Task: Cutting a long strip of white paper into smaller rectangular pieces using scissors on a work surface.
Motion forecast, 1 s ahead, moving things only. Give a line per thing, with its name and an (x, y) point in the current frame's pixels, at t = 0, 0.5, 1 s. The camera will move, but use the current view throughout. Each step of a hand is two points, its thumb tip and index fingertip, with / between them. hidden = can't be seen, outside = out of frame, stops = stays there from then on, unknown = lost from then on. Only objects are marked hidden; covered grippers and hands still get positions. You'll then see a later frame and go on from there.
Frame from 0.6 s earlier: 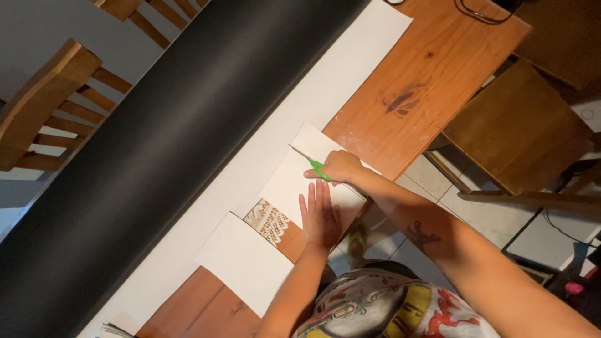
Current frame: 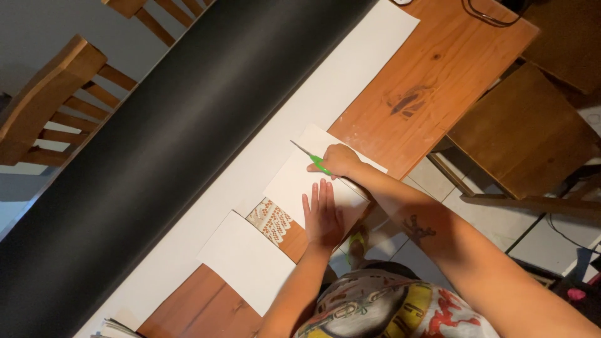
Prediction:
green-handled scissors: (316, 161) (318, 153) (381, 119)
narrow white paper strip: (332, 143) (335, 140) (371, 113)
right hand: (307, 170)/(327, 175) (309, 160)/(326, 167) (382, 127)/(389, 115)

